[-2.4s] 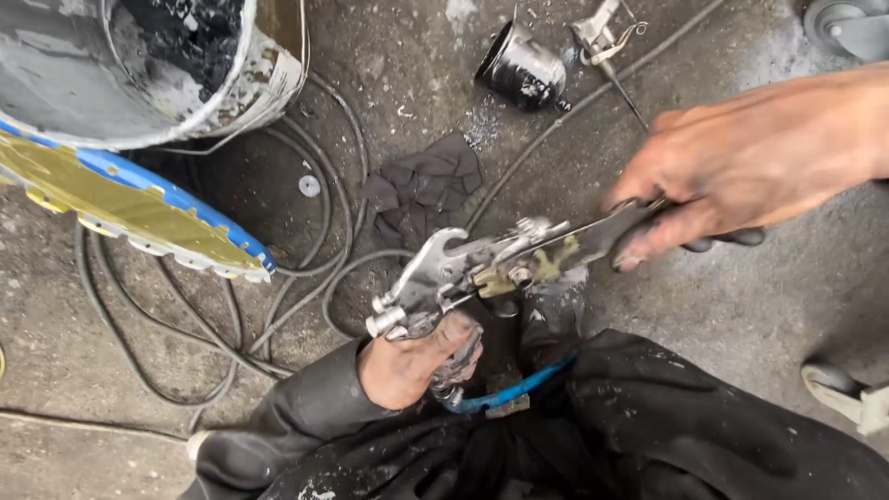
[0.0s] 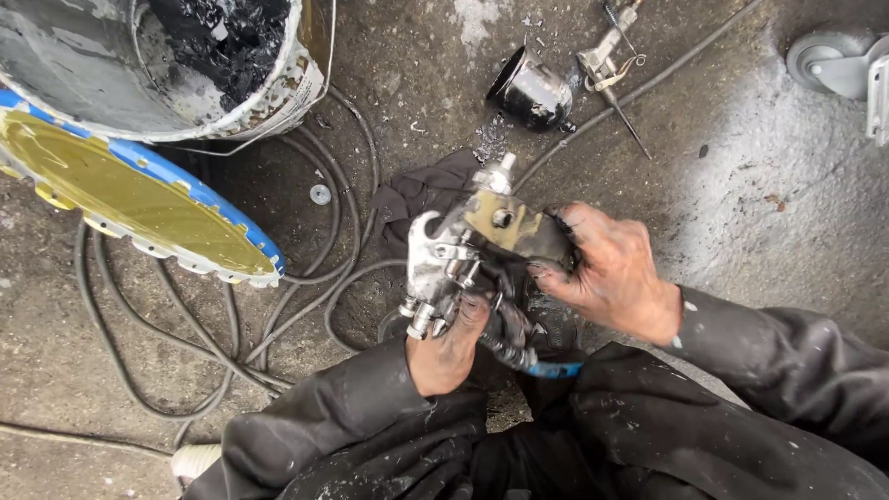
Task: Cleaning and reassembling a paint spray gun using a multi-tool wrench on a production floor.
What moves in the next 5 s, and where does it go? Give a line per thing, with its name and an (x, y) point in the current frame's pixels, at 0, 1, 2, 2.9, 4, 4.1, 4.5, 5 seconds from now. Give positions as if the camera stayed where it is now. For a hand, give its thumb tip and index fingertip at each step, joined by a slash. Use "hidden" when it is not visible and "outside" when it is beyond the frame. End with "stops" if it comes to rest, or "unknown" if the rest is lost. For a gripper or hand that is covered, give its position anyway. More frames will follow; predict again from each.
silver paint spray gun: (450, 250) (462, 265) (463, 240) (493, 240) (446, 257) (481, 260) (472, 259) (462, 235)
flat brass-colored multi-tool wrench: (525, 232) (546, 224) (558, 211) (529, 222) (511, 227) (568, 221) (562, 195) (533, 211)
left hand: (480, 300)/(493, 268) (492, 312)/(495, 261) (531, 313)/(495, 243) (561, 321)/(508, 232) (478, 300)/(481, 267) (515, 294)/(498, 228) (515, 294)/(537, 323) (519, 307)/(535, 284)
right hand: (538, 261)/(550, 233) (582, 217)/(612, 156) (576, 249)/(558, 245) (552, 260)/(519, 236) (556, 261)/(583, 212) (606, 210)/(622, 171) (608, 139)/(616, 122) (541, 280)/(552, 220)

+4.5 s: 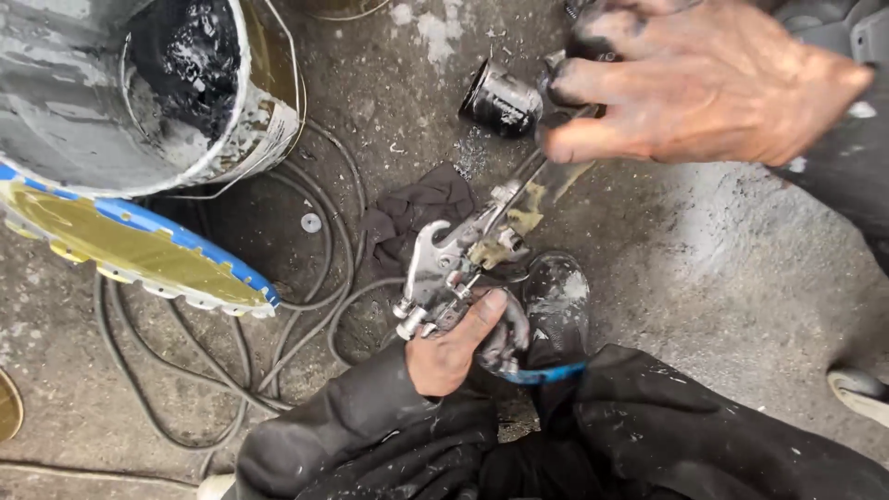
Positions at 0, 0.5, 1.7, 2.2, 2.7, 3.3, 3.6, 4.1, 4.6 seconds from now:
silver paint spray gun: (451, 264) (441, 241) (472, 270) (439, 250) (447, 257) (443, 260) (451, 266) (447, 276) (458, 268)
flat brass-colored multi-tool wrench: (539, 194) (508, 212) (542, 215) (504, 221) (506, 228) (497, 236) (493, 246) (522, 229) (540, 226)
left hand: (495, 295)/(520, 322) (499, 307)/(517, 284) (503, 314)/(515, 271) (499, 307)/(456, 228) (512, 311)/(495, 270) (533, 316)/(490, 258) (524, 325)/(502, 262) (514, 317)/(489, 258) (521, 300)/(500, 224)
right hand: (579, 136)/(583, 118) (520, 279)/(529, 220) (586, 165)/(586, 157) (523, 262)/(518, 211) (511, 250)/(521, 235) (507, 275)/(517, 246) (500, 287)/(510, 254) (540, 225)/(562, 229) (562, 240)/(580, 187)

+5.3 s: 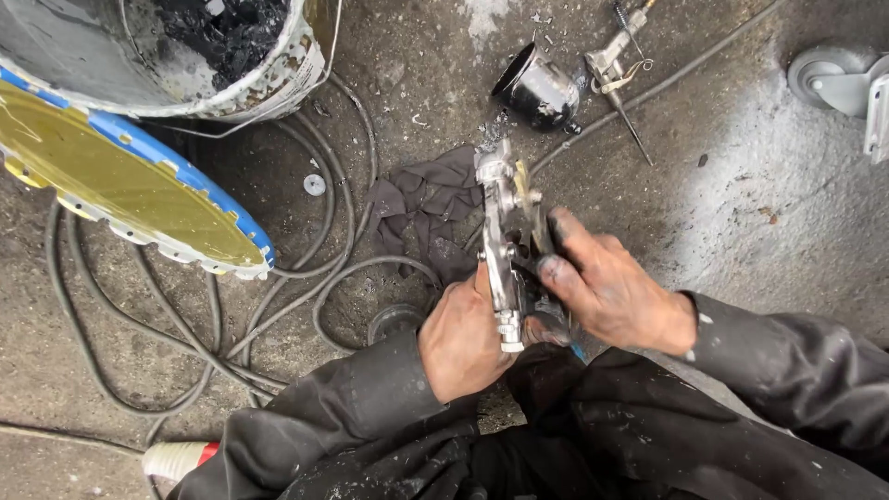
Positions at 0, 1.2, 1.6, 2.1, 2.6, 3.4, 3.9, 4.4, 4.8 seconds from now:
silver paint spray gun: (497, 247) (464, 269) (476, 260) (489, 252) (476, 257) (467, 274) (459, 236) (471, 242) (484, 249)
flat brass-colored multi-tool wrench: (536, 225) (545, 230) (536, 241) (527, 229) (521, 226) (544, 219) (540, 202) (537, 222) (535, 222)
left hand: (557, 320)/(513, 292) (506, 319)/(511, 263) (538, 327)/(531, 266) (547, 310)/(528, 315) (527, 312)/(528, 286) (482, 323)/(493, 298) (513, 291)/(520, 241) (523, 299)/(518, 264) (543, 308)/(533, 287)
right hand: (548, 267)/(518, 233) (574, 218)/(591, 190) (551, 275)/(572, 245) (548, 283)/(542, 197) (540, 248)/(537, 191) (598, 129)/(597, 131) (549, 234)/(566, 174) (535, 270)/(537, 226) (538, 253)/(534, 205)

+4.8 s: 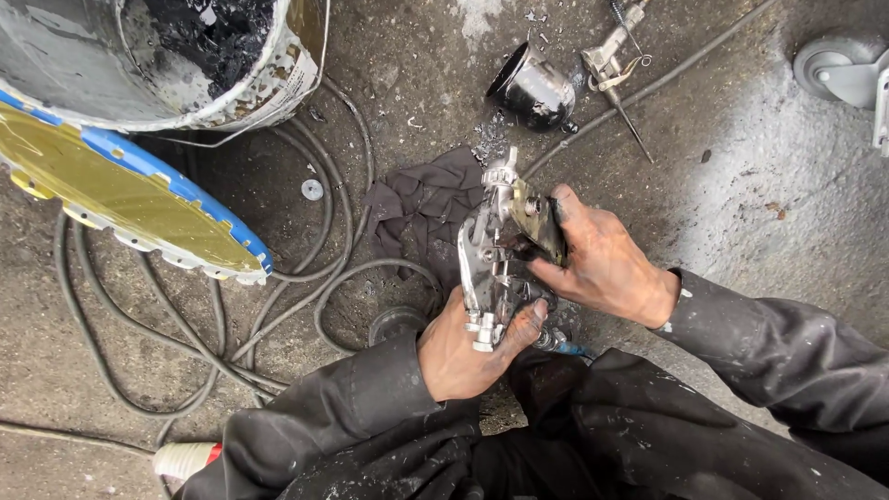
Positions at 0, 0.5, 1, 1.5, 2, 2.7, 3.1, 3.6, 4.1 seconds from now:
silver paint spray gun: (486, 253) (503, 267) (492, 261) (486, 269) (479, 272) (464, 279) (465, 281) (464, 279) (481, 274)
flat brass-colored multi-tool wrench: (539, 225) (544, 240) (536, 238) (540, 234) (535, 246) (537, 244) (535, 243) (543, 231) (557, 214)
left hand: (546, 312)/(537, 291) (548, 322)/(530, 313) (533, 324)/(532, 328) (536, 330)/(529, 317) (555, 322)/(533, 285) (508, 348)/(518, 328) (516, 356)/(518, 324) (503, 346)/(507, 314) (514, 342)/(523, 302)
right hand: (543, 256)/(538, 208) (531, 280)/(526, 228) (531, 279)/(534, 231) (545, 250)/(555, 219) (543, 284)/(558, 239) (552, 251)/(568, 214) (559, 244)/(572, 217) (579, 221)/(595, 205) (607, 174)/(586, 155)

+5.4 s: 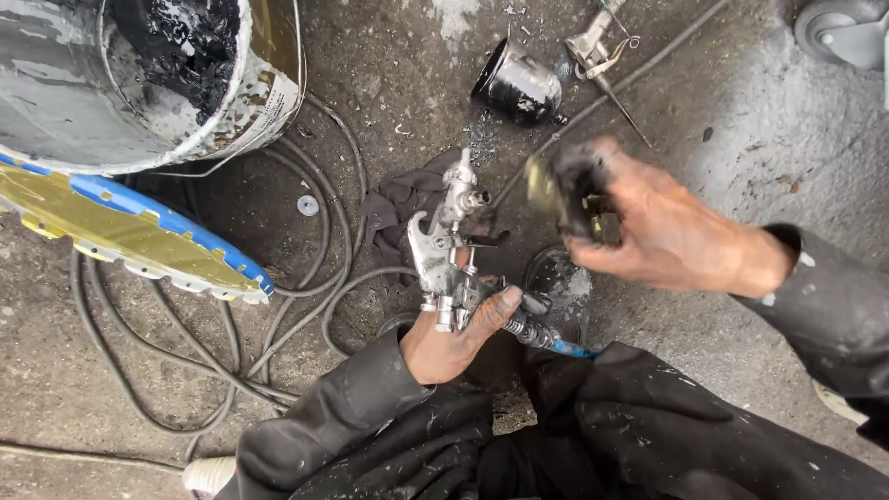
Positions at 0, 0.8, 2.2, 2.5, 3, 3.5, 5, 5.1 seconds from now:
silver paint spray gun: (447, 244) (455, 238) (454, 276) (463, 279) (480, 303) (526, 334) (485, 301) (491, 307)
flat brass-colored multi-tool wrench: (569, 197) (547, 245) (544, 263) (552, 271) (561, 299) (574, 322) (570, 290) (574, 292)
left hand: (509, 307)/(497, 258) (522, 306)/(520, 283) (488, 309)/(479, 254) (495, 315)/(482, 261) (507, 353)/(502, 288) (518, 371)/(541, 315) (509, 346)/(505, 291) (510, 346)/(504, 294)
right hand: (571, 234)/(562, 165) (563, 287)/(554, 263) (583, 282)/(569, 264) (571, 304)/(568, 283) (599, 330)/(570, 309) (672, 307)/(647, 303) (597, 322)/(573, 310) (602, 324)/(575, 309)

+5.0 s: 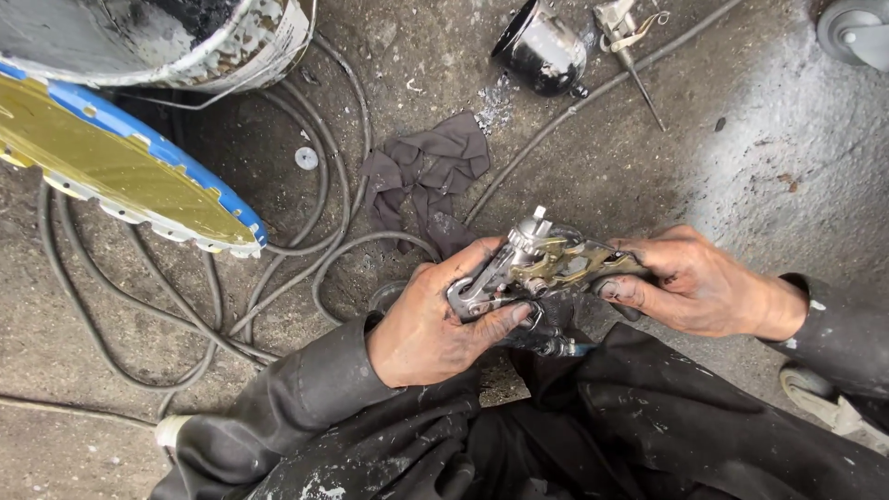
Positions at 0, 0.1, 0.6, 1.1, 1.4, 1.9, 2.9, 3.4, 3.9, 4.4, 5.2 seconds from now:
silver paint spray gun: (500, 269) (506, 275) (487, 255) (480, 248) (489, 253) (488, 268) (457, 224) (465, 228) (477, 243) stops
flat brass-colored multi-tool wrench: (586, 264) (590, 266) (624, 212) (567, 272) (558, 283) (562, 282) (568, 179) (546, 237) (560, 246) stops
left hand: (522, 317)/(523, 260) (523, 318)/(522, 263) (518, 303)/(509, 244) (521, 292)/(520, 242) (526, 306)/(518, 240) (529, 320)/(513, 257) (497, 264)/(489, 215) (492, 261)/(499, 237) (498, 280)/(502, 238) (496, 272)/(497, 237) (496, 271)/(496, 248)
right hand: (613, 298)/(587, 285) (617, 301)/(588, 284) (664, 258)/(656, 266) (576, 310)/(561, 319) (564, 323)/(551, 335) (569, 325)/(559, 325) (600, 229)/(593, 235) (552, 265)/(557, 286) (564, 272)/(567, 292) (563, 272)/(566, 296) (559, 282)/(559, 301)

